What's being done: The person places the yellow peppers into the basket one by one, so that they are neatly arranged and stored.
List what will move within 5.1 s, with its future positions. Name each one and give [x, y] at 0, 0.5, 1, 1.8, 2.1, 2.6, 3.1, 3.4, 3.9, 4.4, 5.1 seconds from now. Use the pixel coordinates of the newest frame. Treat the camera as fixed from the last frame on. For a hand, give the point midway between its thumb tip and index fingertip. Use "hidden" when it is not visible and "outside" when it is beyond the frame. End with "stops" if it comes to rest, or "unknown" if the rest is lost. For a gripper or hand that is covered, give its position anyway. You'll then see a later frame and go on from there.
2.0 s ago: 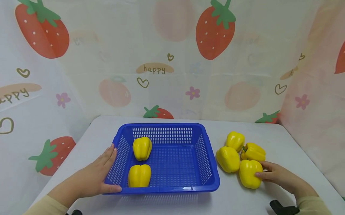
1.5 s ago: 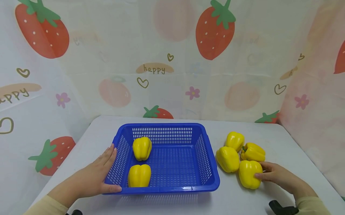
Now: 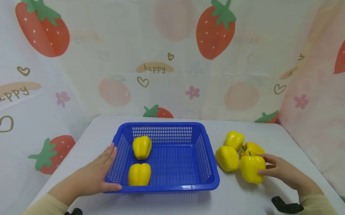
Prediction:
yellow bell pepper: [253, 169] [254, 165] [252, 157] [240, 141] [232, 136] [213, 133] [194, 134] [184, 134] [173, 134] [166, 136] [162, 145]
right hand: [248, 159] [250, 156] [247, 149] [236, 134] [228, 129] [210, 126] [191, 127] [182, 127] [172, 129] [165, 131] [163, 139]

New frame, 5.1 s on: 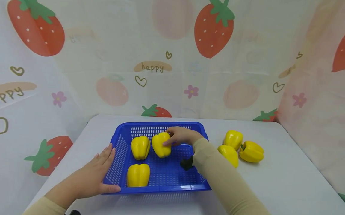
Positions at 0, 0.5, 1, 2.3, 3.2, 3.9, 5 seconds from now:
right hand: [161, 139] [161, 141] [162, 142] [163, 140] [166, 131] [177, 126] [211, 127]

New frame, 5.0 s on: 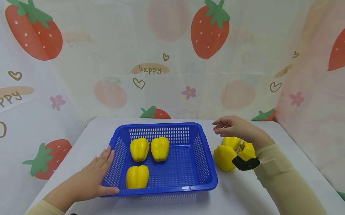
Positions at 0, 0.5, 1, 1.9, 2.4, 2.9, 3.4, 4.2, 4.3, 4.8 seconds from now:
right hand: [209, 128] [219, 134] [223, 139] [219, 147] [219, 149] [218, 150] [216, 150] [216, 151] [217, 151] [220, 145]

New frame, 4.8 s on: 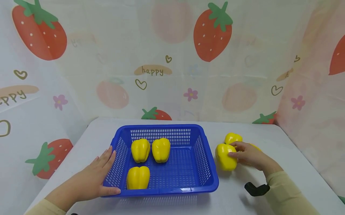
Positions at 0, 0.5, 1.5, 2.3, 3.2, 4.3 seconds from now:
yellow bell pepper: [226, 157] [228, 149] [204, 139] [178, 146] [164, 157] [166, 175]
right hand: [221, 147] [223, 140] [201, 131] [176, 138] [162, 148] [162, 165]

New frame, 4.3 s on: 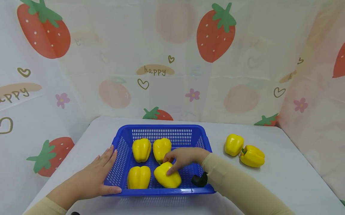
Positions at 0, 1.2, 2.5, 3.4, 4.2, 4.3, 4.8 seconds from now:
right hand: [163, 165] [164, 166] [166, 166] [172, 150] [189, 138] [193, 137] [210, 133]

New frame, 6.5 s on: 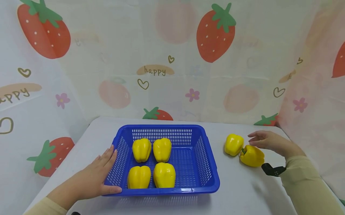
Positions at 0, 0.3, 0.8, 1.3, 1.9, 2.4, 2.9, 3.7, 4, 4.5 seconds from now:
yellow bell pepper: [252, 156] [252, 156] [253, 157] [253, 159] [253, 160] [252, 161] [248, 159] [249, 162] stops
right hand: [241, 138] [240, 139] [241, 146] [243, 149] [242, 151] [242, 153] [240, 148] [240, 154] stops

